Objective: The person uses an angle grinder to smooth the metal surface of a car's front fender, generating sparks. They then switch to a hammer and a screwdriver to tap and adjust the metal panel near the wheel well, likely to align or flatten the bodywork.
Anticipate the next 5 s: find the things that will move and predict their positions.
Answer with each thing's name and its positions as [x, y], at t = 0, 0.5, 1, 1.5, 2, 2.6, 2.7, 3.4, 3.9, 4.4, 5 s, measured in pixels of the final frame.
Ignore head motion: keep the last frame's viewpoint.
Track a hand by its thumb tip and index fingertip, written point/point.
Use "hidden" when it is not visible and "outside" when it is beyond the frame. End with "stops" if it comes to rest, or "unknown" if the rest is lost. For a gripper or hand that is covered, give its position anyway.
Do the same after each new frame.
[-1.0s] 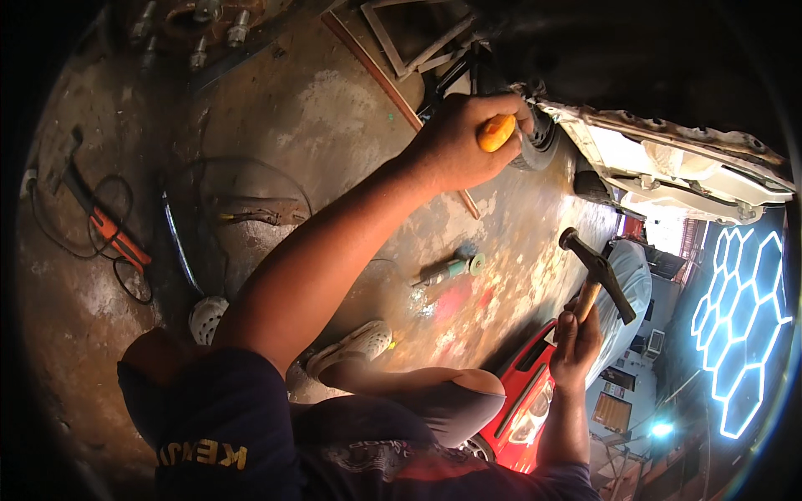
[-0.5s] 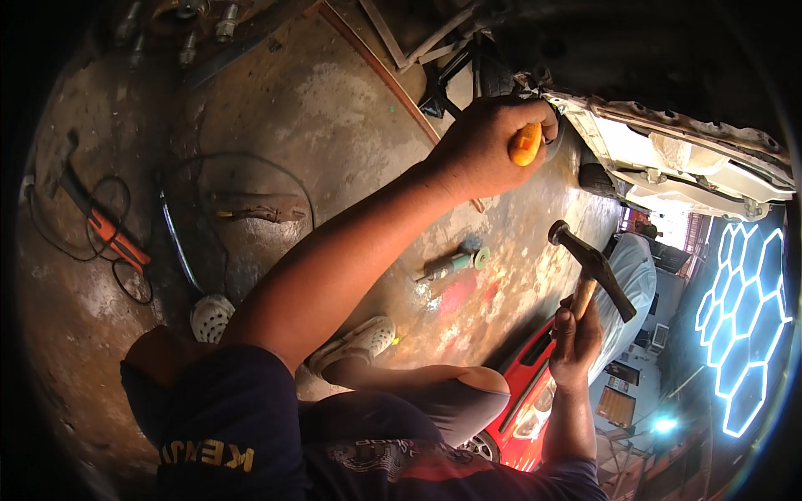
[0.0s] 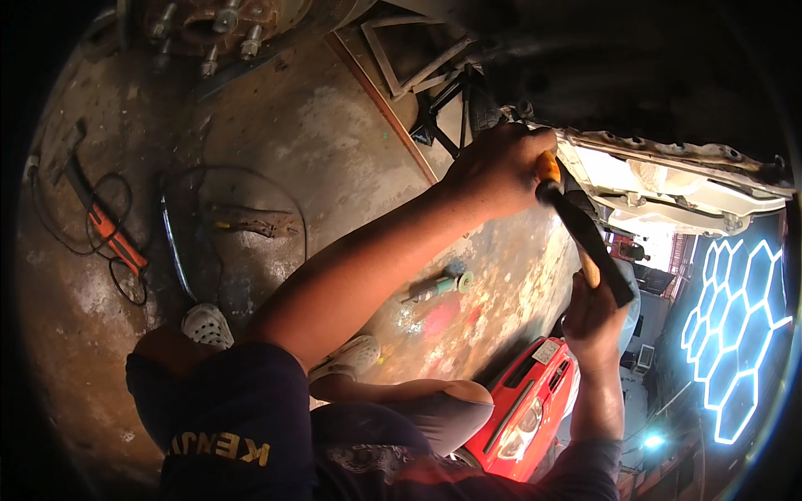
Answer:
yellow-handled screwdriver: [548, 163] [531, 171] [480, 99] [510, 91] [500, 98] [511, 110] [509, 110] [505, 128] [501, 117] [498, 122] [504, 127]
wooden-handled hammer: [589, 257] [597, 338] [538, 299] [504, 311] [476, 311] [469, 309] [469, 308] [498, 303] [522, 289] [520, 298] [524, 297]
left hand: [540, 176]/[546, 161] [528, 170]/[532, 156] [494, 92]/[501, 101] [537, 89]/[535, 103] [518, 106]/[525, 110] [531, 117]/[533, 116] [530, 118]/[531, 115] [527, 129]/[526, 125] [511, 119]/[511, 114] [521, 126]/[526, 124] [523, 132]/[530, 131]
right hand: [583, 297]/[589, 285] [571, 320]/[574, 314] [519, 325]/[516, 326] [492, 334]/[493, 337] [468, 335]/[468, 338] [460, 335]/[461, 335] [461, 334]/[462, 333] [492, 329]/[498, 323] [530, 324]/[544, 308] [527, 326]/[543, 310] [535, 325]/[551, 305]

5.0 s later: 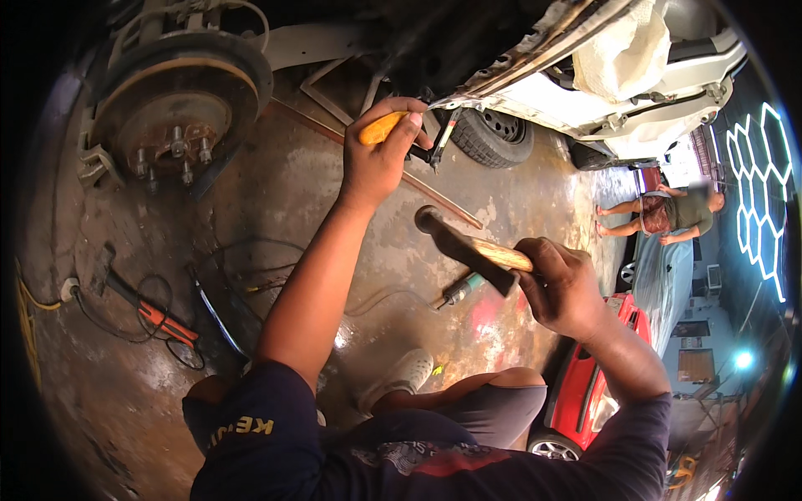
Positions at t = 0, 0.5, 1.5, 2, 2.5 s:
yellow-handled screwdriver: [399, 120] [398, 113] [388, 92] [403, 80] [411, 91]
wooden-handled hammer: [489, 253] [398, 146] [259, 73] [141, 19] outside
left hand: [414, 115]/[425, 110] [413, 114]/[414, 105] [417, 87]/[421, 86] [425, 84]/[430, 81] [432, 89]/[436, 86]
right hand: [514, 276]/[518, 250] [521, 194]/[469, 130] [496, 81]/[450, 45] [483, 64]/[455, 39] [485, 49]/[477, 34]

